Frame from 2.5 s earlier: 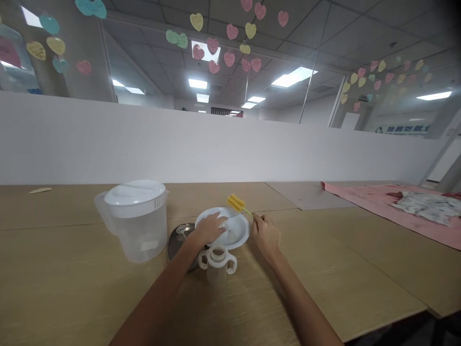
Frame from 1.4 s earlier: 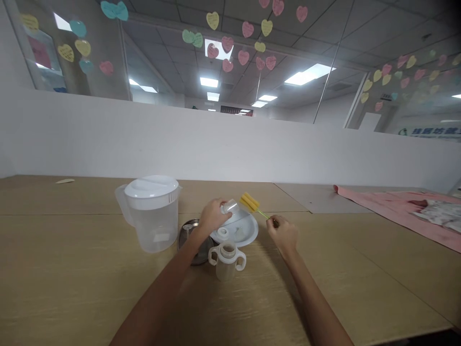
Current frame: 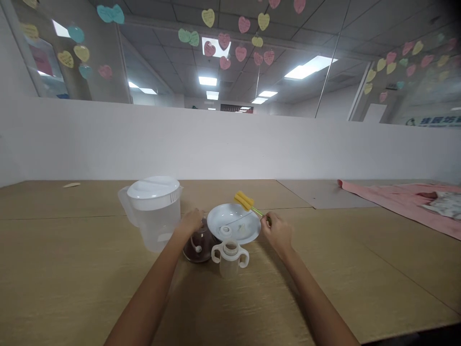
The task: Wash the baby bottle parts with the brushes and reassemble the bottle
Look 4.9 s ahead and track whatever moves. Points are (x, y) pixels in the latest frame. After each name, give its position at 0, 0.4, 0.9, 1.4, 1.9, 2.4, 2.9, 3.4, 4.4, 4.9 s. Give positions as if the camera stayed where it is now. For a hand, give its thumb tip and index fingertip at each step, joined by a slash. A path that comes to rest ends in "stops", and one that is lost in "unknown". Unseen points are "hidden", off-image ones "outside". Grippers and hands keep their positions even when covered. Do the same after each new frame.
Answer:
yellow sponge brush with green handle: (254, 210) (258, 207) (260, 207) (262, 216) (254, 219) (252, 219) (249, 225) (252, 215) (255, 212) (251, 216)
white screw collar ring: (226, 230) (226, 230) (226, 230) (226, 230) (226, 230) (226, 230) (222, 229) (223, 212) (198, 232) (199, 237)
clear silicone nipple: (241, 229) (241, 229) (239, 226) (237, 210) (219, 200) hidden hidden hidden hidden hidden
right hand: (266, 218)/(265, 221) (270, 218)/(267, 219) (272, 217)/(269, 219) (276, 221)/(270, 225) (269, 225)/(265, 227) (268, 222)/(262, 223) (259, 224)/(257, 226) (270, 220)/(262, 218) (271, 218)/(266, 215) (266, 219)/(261, 219)

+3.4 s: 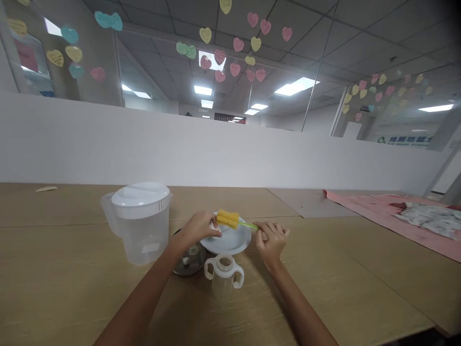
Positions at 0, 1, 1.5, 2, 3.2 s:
clear baby bottle with white handles: (223, 274) (223, 274) (223, 274) (223, 274) (203, 215)
white screw collar ring: (215, 221) (188, 243) (188, 248) (191, 251) (191, 251)
left hand: (221, 236)/(216, 230) (196, 242)/(194, 235) (196, 245)/(194, 243) unknown

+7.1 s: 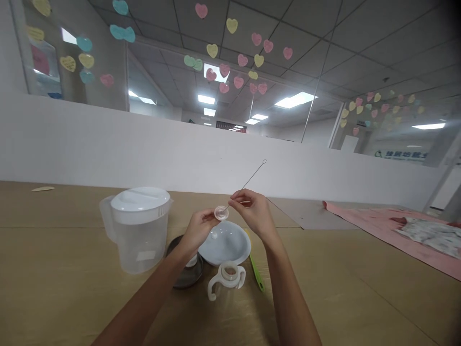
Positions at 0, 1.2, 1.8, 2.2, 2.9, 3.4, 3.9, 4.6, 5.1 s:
clear silicone nipple: hidden hidden hidden hidden hidden hidden (224, 224) (224, 230) (216, 235)
weighted straw with round disc: (221, 213) (228, 220) (225, 209) (237, 212) (214, 210) (217, 213) (230, 237) (233, 237) (229, 252)
thin wire straw brush: (249, 181) (233, 208) (247, 205) (259, 203) (218, 247) stops
left hand: (227, 217)/(228, 213) (234, 223)/(238, 225) (226, 212)/(233, 212) (231, 216)/(240, 213) (212, 213)/(217, 209) (219, 216)/(219, 216) (195, 254)/(190, 254) (189, 259)/(193, 252) (181, 250)/(185, 250)
right hand: (231, 201)/(231, 200) (235, 190)/(230, 206) (233, 193)/(224, 199) (298, 181)/(275, 192) (249, 213)/(247, 216) (223, 217)/(217, 211) (228, 230)/(224, 229) (232, 233)/(227, 235) (226, 240)/(219, 243)

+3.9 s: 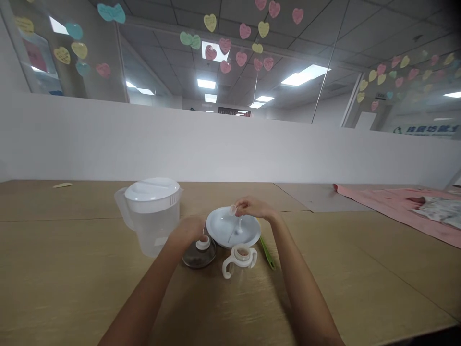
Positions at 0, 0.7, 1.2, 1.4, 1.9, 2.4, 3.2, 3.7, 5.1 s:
white screw collar ring: (203, 243) (202, 244) (198, 238) (199, 238) (200, 232) (207, 210) (229, 235) (245, 253) (240, 254)
clear silicone nipple: (233, 210) (233, 215) (227, 219) (229, 215) (233, 217) (237, 218) (261, 204) (275, 196) (243, 240)
weighted straw with round disc: (239, 221) (243, 222) (240, 235) (244, 235) (241, 235) hidden hidden hidden hidden
left hand: (207, 237)/(202, 238) (202, 242)/(205, 236) (194, 235)/(198, 234) (195, 235)/(199, 235) (198, 226)/(198, 228) (204, 202)/(198, 210) (245, 220)/(244, 226) (240, 252)/(243, 233) (240, 277)/(237, 242)
right hand: (237, 215)/(234, 214) (241, 218)/(236, 220) (236, 224)/(230, 227) (239, 222)/(232, 224) (239, 228)/(223, 218) (242, 244)/(236, 225) (237, 199)/(236, 200) (264, 192)/(265, 196) (238, 250)/(237, 243)

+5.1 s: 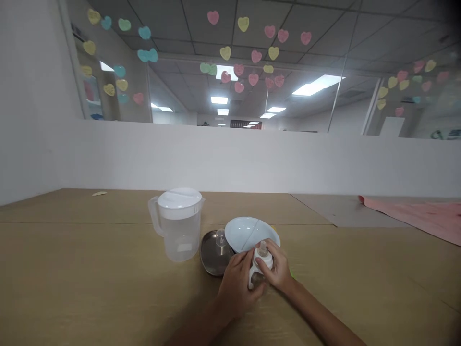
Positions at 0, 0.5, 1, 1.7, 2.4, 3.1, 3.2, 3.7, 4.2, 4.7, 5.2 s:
clear baby bottle with white handles: (258, 272) (254, 278) (257, 274) (256, 273) (256, 272) (257, 270) (258, 270) (262, 269) (260, 267) (267, 269) (266, 267)
clear dome bottle cap: (220, 239) (220, 239) (220, 239) (220, 239) (220, 239) (220, 239) (220, 239) (222, 239) (216, 234) (259, 250) (262, 251)
left hand: (261, 285)/(258, 250) (264, 292)/(256, 250) (262, 285)/(259, 257) (263, 284)/(259, 258) (257, 282)/(252, 248) (256, 282)/(256, 249) (256, 282)/(256, 248) (225, 243)/(223, 230) (221, 239)/(217, 228) (254, 269)/(259, 256) (261, 276)/(254, 244)
right hand: (259, 258)/(257, 250) (265, 260)/(258, 251) (271, 251)/(267, 252) (264, 270)/(258, 268) (254, 255)/(256, 249) (255, 260)/(254, 248) (255, 259)/(254, 247) (255, 261)/(256, 246) (255, 262)/(261, 240) (261, 267)/(264, 253) (265, 261)/(266, 241)

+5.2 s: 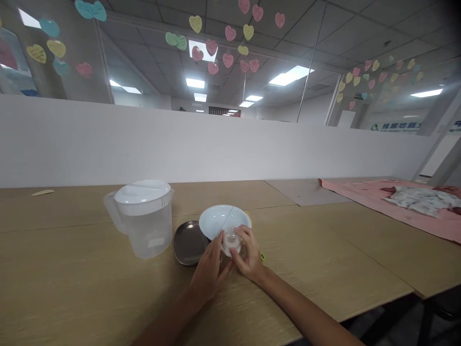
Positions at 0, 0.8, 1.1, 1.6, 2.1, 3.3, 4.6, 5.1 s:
clear dome bottle cap: (231, 239) (231, 239) (231, 238) (231, 239) (232, 238) (258, 222) (220, 229) (220, 229)
left hand: (231, 261)/(224, 233) (226, 257)/(224, 233) (229, 260)/(224, 234) (231, 262)/(225, 236) (233, 268)/(223, 234) (233, 271)/(229, 236) unknown
right hand: (234, 248)/(235, 229) (229, 251)/(235, 230) (232, 250)/(236, 228) (233, 248)/(234, 226) (231, 250)/(234, 226) (251, 231)/(263, 216) (233, 248)/(231, 232) (241, 241)/(242, 216)

